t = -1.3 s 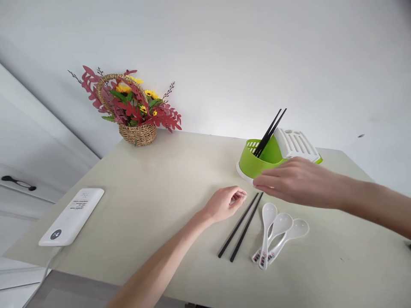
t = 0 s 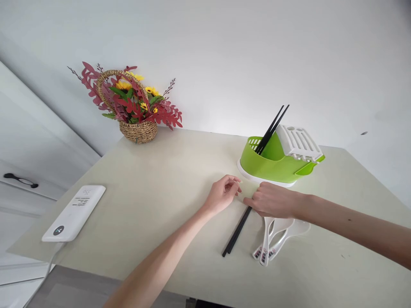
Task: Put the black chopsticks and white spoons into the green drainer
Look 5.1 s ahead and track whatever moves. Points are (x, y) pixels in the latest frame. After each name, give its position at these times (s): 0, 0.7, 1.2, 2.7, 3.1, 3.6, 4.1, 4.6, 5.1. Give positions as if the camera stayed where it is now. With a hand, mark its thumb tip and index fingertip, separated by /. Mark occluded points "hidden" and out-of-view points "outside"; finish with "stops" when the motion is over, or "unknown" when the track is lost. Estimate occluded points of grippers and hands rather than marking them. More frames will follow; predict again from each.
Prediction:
pair of black chopsticks: (240, 225) (240, 225) (240, 215) (254, 183) (259, 179) stops
left hand: (240, 184)/(241, 184) (239, 187)/(242, 185) (250, 195)/(249, 194) (249, 193)/(242, 200) (248, 191)/(257, 194) (250, 191)/(260, 197) (251, 194)/(259, 194) (253, 196)/(257, 199) (254, 201)/(255, 190)
right hand: (256, 202)/(258, 206) (257, 200)/(258, 204) (260, 193)/(261, 197) (260, 178)/(260, 184) (264, 169)/(265, 180) (259, 169)/(262, 180) (262, 168)/(264, 179) (262, 168)/(268, 180) (271, 158)/(284, 173)

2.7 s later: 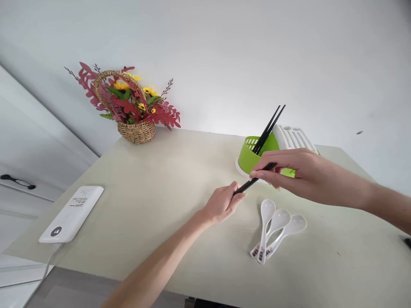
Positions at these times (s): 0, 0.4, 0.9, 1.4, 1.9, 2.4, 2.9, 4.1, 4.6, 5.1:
pair of black chopsticks: (250, 182) (255, 178) (255, 177) (256, 176) (256, 176) (256, 178) hidden (260, 130) stops
left hand: (246, 192)/(239, 199) (245, 191)/(254, 193) (247, 191)/(257, 197) (248, 193)/(256, 193) (250, 195)/(254, 199) (251, 200)/(252, 189) (247, 200)/(242, 177) (247, 199)/(243, 192) (244, 198)/(243, 194) (243, 197)/(243, 196)
right hand: (255, 178)/(256, 183) (259, 168)/(261, 179) (254, 169)/(258, 180) (258, 168)/(260, 179) (258, 168)/(264, 180) (266, 158)/(280, 172) unknown

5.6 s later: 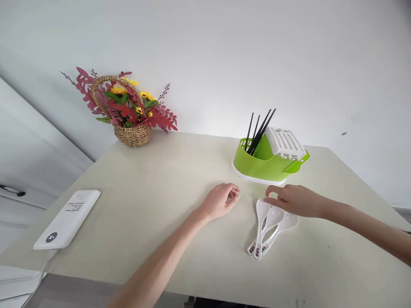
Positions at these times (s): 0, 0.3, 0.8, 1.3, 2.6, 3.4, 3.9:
white spoon: (260, 225) (260, 224) (258, 218) (280, 127) (256, 135) (245, 144) (243, 142)
right hand: (264, 198)/(271, 202) (260, 198)/(272, 209) (257, 193)/(269, 203) (311, 116)/(309, 124) (269, 125)/(277, 133) (244, 139)/(253, 146) (239, 133)/(253, 147)

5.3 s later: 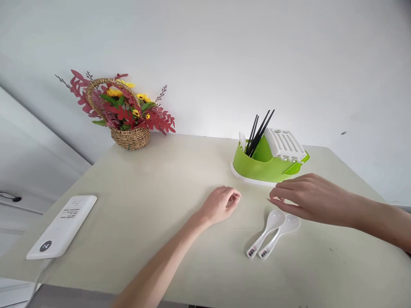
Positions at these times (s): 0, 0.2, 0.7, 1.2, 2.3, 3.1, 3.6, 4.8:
white spoon: (268, 229) (268, 229) (268, 230) (261, 218) (257, 192) (256, 144) (244, 150) (246, 151)
left hand: (238, 200)/(240, 201) (238, 199)/(241, 200) (238, 200)/(240, 201) (242, 200)/(242, 202) (242, 194)/(254, 207) (234, 181)/(241, 190) (237, 183)/(242, 192) (239, 186)/(242, 192)
right hand: (275, 203)/(277, 205) (280, 208)/(277, 207) (274, 210)/(273, 214) (272, 197)/(273, 202) (273, 187)/(261, 180) (253, 148)/(251, 144) (242, 155)/(243, 153) (294, 221)/(276, 208)

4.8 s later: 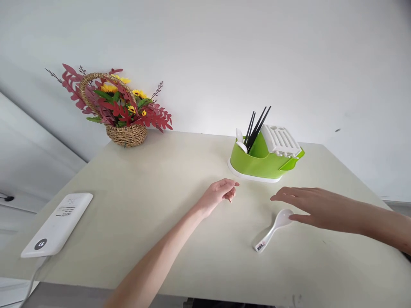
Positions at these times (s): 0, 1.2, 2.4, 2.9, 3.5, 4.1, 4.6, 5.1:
white spoon: (275, 228) (265, 208) (260, 150) (307, 151) stops
green and white drainer: (265, 156) (265, 156) (265, 156) (265, 156) (270, 158) (305, 154) stops
right hand: (288, 215)/(271, 203) (277, 191)/(272, 193) (267, 147)/(259, 148) (257, 157)/(252, 149) (270, 163)/(278, 134) (308, 158)/(318, 130) (296, 171)/(311, 144) (253, 185)/(247, 173)

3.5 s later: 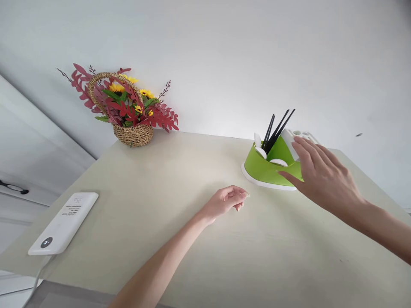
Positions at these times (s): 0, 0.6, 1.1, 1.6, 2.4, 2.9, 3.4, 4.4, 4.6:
green and white drainer: (283, 163) (322, 160) stops
left hand: (251, 194)/(248, 198) (250, 195)/(248, 198) (248, 194)/(247, 197) (244, 189)/(243, 193) (238, 182)/(237, 189) (236, 183)/(235, 189) (237, 182)/(236, 188) (232, 178)/(227, 187) (226, 179)/(209, 188)
right hand: (283, 169)/(296, 139) (327, 165)/(341, 135) (313, 179)/(333, 151) (262, 192)/(256, 178) (270, 183)/(261, 180) (273, 181)/(267, 184) (275, 183)/(275, 189) (277, 185)/(285, 192) (282, 184)/(290, 192)

